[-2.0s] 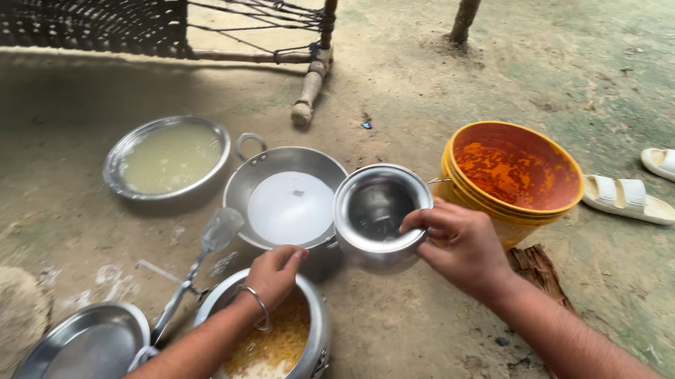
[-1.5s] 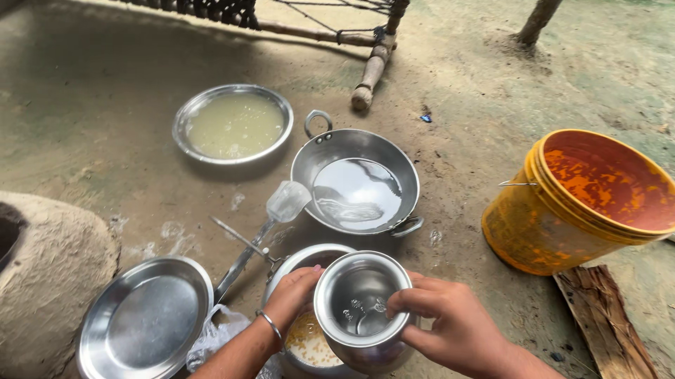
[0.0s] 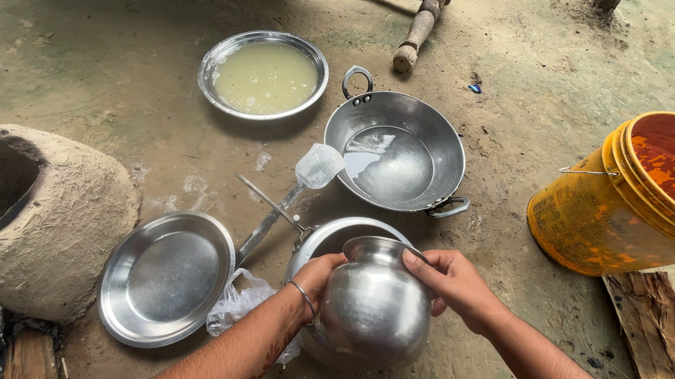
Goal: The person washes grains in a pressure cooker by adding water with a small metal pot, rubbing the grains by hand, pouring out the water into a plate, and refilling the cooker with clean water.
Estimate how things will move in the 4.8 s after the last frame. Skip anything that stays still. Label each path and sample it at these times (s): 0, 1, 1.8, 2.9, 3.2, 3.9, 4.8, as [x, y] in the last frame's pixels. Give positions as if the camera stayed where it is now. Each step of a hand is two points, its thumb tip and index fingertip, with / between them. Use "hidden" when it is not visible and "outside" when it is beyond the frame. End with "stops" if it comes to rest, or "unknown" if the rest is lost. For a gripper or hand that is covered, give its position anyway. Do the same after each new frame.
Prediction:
small round steel pot: [376, 305] [405, 245] [439, 155] [412, 152] [374, 156] [399, 177] [373, 324]
left hand: [344, 259]/[356, 267] [334, 273]/[343, 267] [334, 301]/[335, 293] [362, 304]/[355, 293] [356, 302]/[359, 279] [360, 266]/[358, 251] [359, 253]/[370, 272]
right hand: [408, 256]/[405, 281] [452, 226]/[433, 249] [454, 176]/[456, 163] [402, 169]/[399, 167] [383, 175]/[382, 165] [424, 194]/[417, 180] [402, 280]/[392, 306]

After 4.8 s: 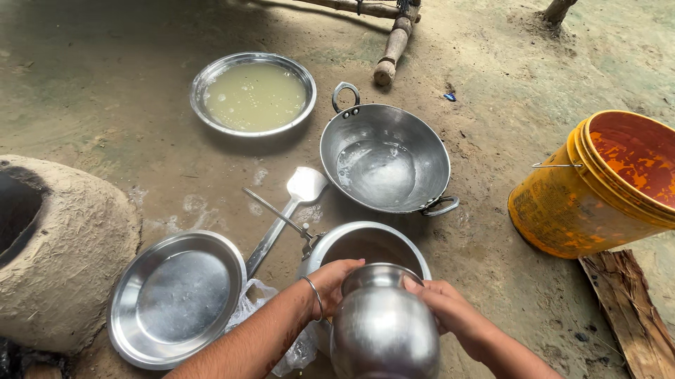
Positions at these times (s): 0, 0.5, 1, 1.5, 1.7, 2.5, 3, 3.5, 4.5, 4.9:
small round steel pot: [384, 326] [386, 303] [341, 259] [249, 238] [214, 259] [188, 286] stops
aluminium pressure cooker: [367, 276] [367, 276] [367, 276] [367, 276] [367, 276] [367, 276] [367, 293] [373, 288] [361, 273] [361, 285]
left hand: [361, 261]/[373, 278] [348, 247]/[357, 261] [336, 232]/[326, 222] [237, 214]/[224, 210] [202, 237]/[183, 233] [217, 258]/[202, 231] [333, 280]/[306, 258] [332, 260]/[313, 231] [314, 258]/[288, 233] [315, 279]/[290, 245]
right hand: [408, 281]/[400, 308] [428, 265]/[408, 285] [369, 293]/[362, 267] [271, 271]/[263, 250] [232, 286]/[224, 266] [335, 282]/[330, 265] [343, 351]/[364, 347] [358, 312]/[376, 330] [351, 304]/[369, 315] [348, 333]/[366, 340]

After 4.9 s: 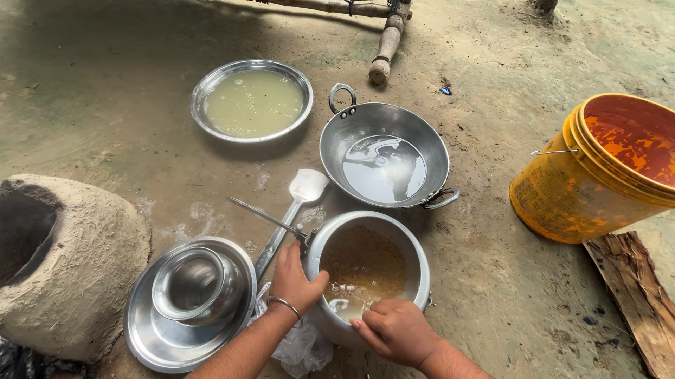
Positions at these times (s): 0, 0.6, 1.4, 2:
aluminium pressure cooker: [367, 279] [367, 279] [373, 276] [392, 335]
left hand: [321, 275]/[296, 243] [323, 277]/[306, 263] [320, 280]/[307, 262] [325, 322]/[318, 309]
right hand: [357, 326]/[374, 331] [420, 276]/[420, 237] [431, 266]/[425, 222] [450, 309]/[437, 256]

